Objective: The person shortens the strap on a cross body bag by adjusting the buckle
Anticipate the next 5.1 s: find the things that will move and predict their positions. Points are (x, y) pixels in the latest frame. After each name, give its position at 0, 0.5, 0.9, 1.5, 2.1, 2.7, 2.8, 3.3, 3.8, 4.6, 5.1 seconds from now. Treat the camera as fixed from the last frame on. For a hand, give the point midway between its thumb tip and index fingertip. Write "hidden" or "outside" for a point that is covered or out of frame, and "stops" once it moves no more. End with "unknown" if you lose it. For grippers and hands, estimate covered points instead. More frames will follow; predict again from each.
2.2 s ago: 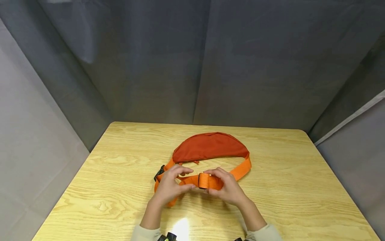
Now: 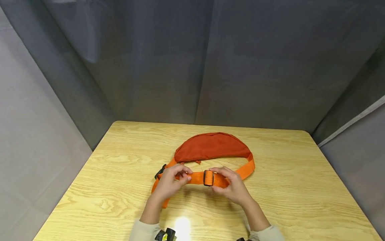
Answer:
left hand: (197, 175) (204, 174) (200, 175) (204, 175) (197, 175) (207, 179) (210, 179) (208, 181) (211, 181) (209, 182) (208, 181)

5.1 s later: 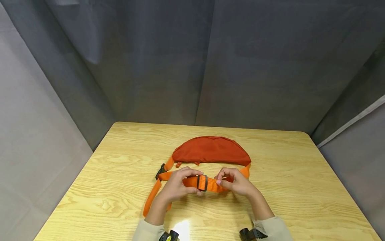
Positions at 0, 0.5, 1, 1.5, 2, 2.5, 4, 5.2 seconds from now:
left hand: (207, 182) (208, 181) (207, 180) (208, 181) (208, 180) (207, 179) (200, 176) (203, 173)

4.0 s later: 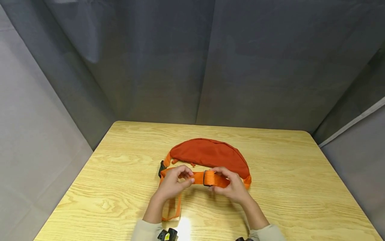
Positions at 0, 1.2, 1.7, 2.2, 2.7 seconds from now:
left hand: (200, 176) (202, 173) (204, 174) (199, 174) (189, 174)

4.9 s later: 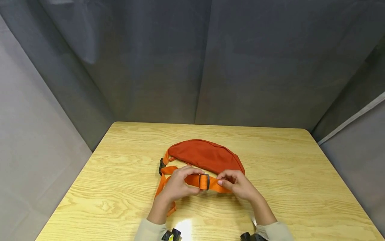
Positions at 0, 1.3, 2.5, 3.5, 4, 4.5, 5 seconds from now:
left hand: (208, 180) (209, 180) (204, 180) (205, 176) (205, 175) (201, 175) (205, 175)

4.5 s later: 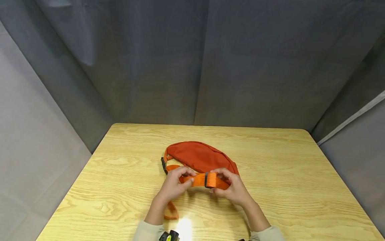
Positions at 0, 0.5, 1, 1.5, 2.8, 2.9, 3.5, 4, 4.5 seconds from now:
left hand: (200, 176) (205, 176) (201, 176) (202, 176) (206, 181) (209, 183) (208, 184) (213, 185) (213, 184)
right hand: (216, 180) (216, 181) (216, 181) (216, 181) (214, 183) (214, 183) (225, 184) stops

